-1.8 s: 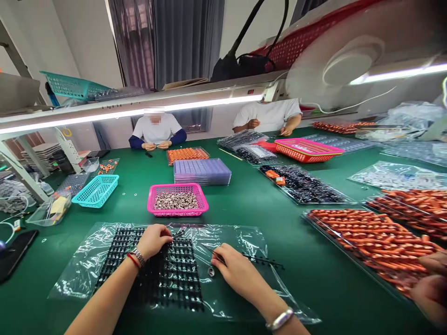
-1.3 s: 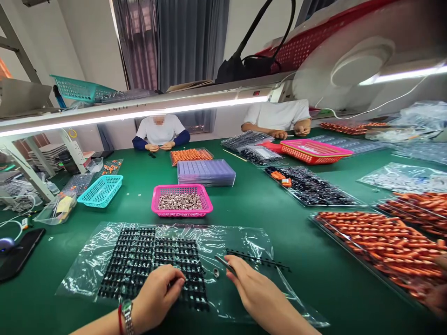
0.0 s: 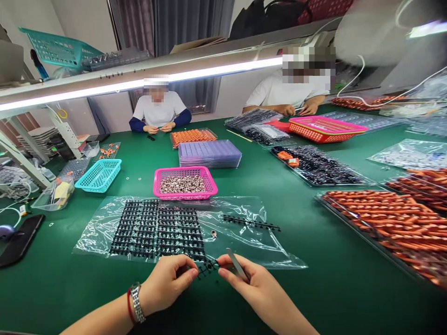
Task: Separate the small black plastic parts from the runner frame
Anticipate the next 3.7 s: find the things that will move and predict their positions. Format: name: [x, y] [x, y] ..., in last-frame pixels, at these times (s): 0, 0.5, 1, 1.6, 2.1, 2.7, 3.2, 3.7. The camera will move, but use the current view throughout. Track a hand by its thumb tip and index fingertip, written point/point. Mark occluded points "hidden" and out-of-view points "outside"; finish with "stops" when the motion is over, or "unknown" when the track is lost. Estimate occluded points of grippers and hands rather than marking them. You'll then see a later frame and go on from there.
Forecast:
black plastic runner strip: [205, 268] [210, 275] [199, 275] [207, 277] [198, 277] [185, 294] [205, 273] [204, 281]
metal tweezers: [237, 266] [240, 282] [228, 304] [237, 284] [228, 309] [222, 315] [242, 298] [229, 321]
left hand: [198, 271]/[199, 278] [207, 286]/[202, 291] [202, 279]/[194, 285] [207, 287]/[198, 293] [203, 277]/[196, 283] [203, 272]/[197, 282] [209, 283]/[202, 286] [209, 283]/[201, 290]
right hand: [219, 268]/[216, 268] [223, 273]/[221, 275] [249, 294]/[226, 283] [215, 275]/[213, 282] [245, 297]/[224, 287] [228, 291]/[215, 281] [222, 288]/[218, 289] [227, 295]/[215, 288]

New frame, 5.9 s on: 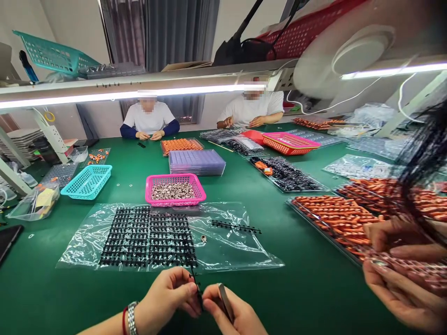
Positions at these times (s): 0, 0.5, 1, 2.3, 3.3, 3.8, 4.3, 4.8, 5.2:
black plastic runner strip: [196, 287] [195, 295] [197, 294] [197, 273] [195, 275] [205, 276] [206, 276] [205, 282] [204, 287]
metal tweezers: hidden hidden [222, 298] hidden [218, 326] [229, 311] [230, 314] [216, 324] [223, 327]
left hand: [202, 286]/[194, 289] [202, 289]/[193, 291] [205, 303]/[196, 297] [204, 292]/[194, 303] [196, 298]/[191, 306] [200, 307]/[196, 317] [201, 304]/[195, 309] [194, 310]/[195, 316] [193, 296]/[196, 306]

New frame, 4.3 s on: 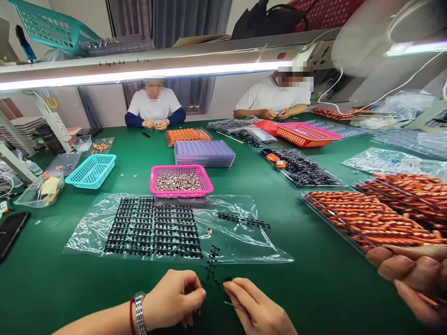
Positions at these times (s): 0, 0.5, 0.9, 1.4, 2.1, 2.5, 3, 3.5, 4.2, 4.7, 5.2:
black plastic runner strip: [211, 267] [210, 273] [209, 278] [208, 285] [195, 279] [197, 280] [202, 296] [206, 302] [193, 275] [198, 300] [188, 269]
metal tweezers: [235, 305] [220, 314] [228, 318] [229, 299] [231, 279] [231, 302] hidden hidden [235, 285] [226, 291] [217, 296]
left hand: [205, 294]/[199, 299] [198, 299]/[199, 305] [198, 286]/[200, 296] [210, 288]/[207, 290] [207, 275]/[196, 276] [207, 276]/[198, 278] [211, 301]/[207, 295] [211, 310]/[214, 302] [200, 270]/[198, 261] [205, 282]/[204, 272] [193, 269]/[196, 259]
right hand: [236, 292]/[224, 287] [217, 297]/[209, 298] [221, 295]/[209, 293] [220, 289]/[215, 293] [228, 274]/[221, 278] [212, 296]/[214, 306] unknown

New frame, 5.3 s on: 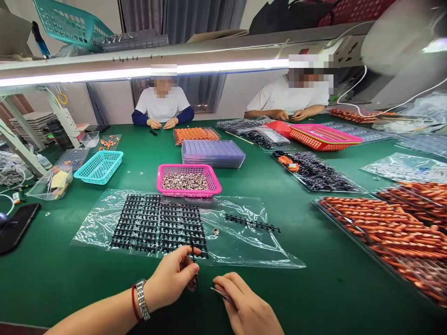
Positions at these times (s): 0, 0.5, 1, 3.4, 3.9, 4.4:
black plastic runner strip: [193, 264] [198, 273] [191, 263] [199, 282] [199, 278] [195, 267]
metal tweezers: [222, 294] [228, 300] [223, 316] hidden hidden hidden
left hand: [200, 266]/[202, 255] [204, 268]/[204, 256] [200, 266]/[200, 255] [212, 287]/[210, 260] [210, 284]/[208, 258] [205, 276]/[202, 248]
right hand: [226, 291]/[213, 285] [207, 294]/[209, 305] [224, 291]/[215, 293] [223, 326]/outside [212, 300]/[208, 309] [227, 294]/[222, 293]

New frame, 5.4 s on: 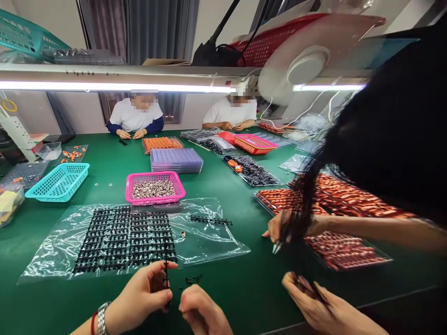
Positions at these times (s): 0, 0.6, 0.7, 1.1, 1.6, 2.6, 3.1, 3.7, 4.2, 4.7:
black plastic runner strip: [167, 282] [156, 266] [159, 271] [161, 280] [172, 286] [171, 299] [168, 281] [172, 289] [172, 302] [165, 283]
left hand: [179, 296]/[178, 268] [172, 275]/[161, 268] [173, 277]/[161, 270] [175, 292]/[165, 276] [177, 287]/[174, 295] [176, 299]/[168, 305] [176, 283]/[167, 292] [176, 292]/[168, 302] [178, 304]/[169, 312] [169, 281]/[163, 292]
right hand: [191, 303]/[186, 311] [191, 295]/[180, 298] [191, 296]/[181, 297] [190, 295]/[187, 289] [192, 299]/[183, 294] [190, 297]/[182, 302] [192, 295]/[187, 300] [178, 297]/[177, 307] [185, 309]/[175, 313] [192, 288]/[186, 292]

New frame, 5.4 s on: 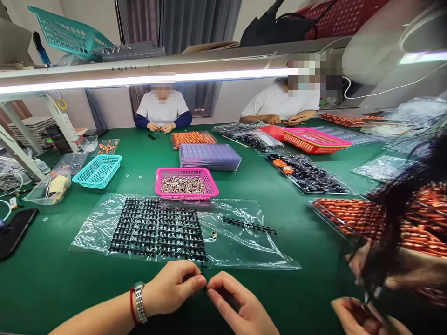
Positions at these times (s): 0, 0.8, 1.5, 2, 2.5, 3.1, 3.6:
black plastic runner strip: [203, 279] [196, 279] [202, 277] [207, 286] [194, 267] stops
left hand: [207, 284]/[199, 291] [204, 278]/[194, 281] [205, 282]/[196, 287] [213, 290]/[198, 297] [196, 263]/[191, 274] [196, 261]/[190, 272] [195, 259]/[189, 271]
right hand: [210, 290]/[209, 300] [222, 285]/[215, 291] [212, 291]/[209, 296] [219, 302]/[211, 304] [226, 288]/[219, 293] [220, 293]/[216, 298] [221, 286]/[209, 286]

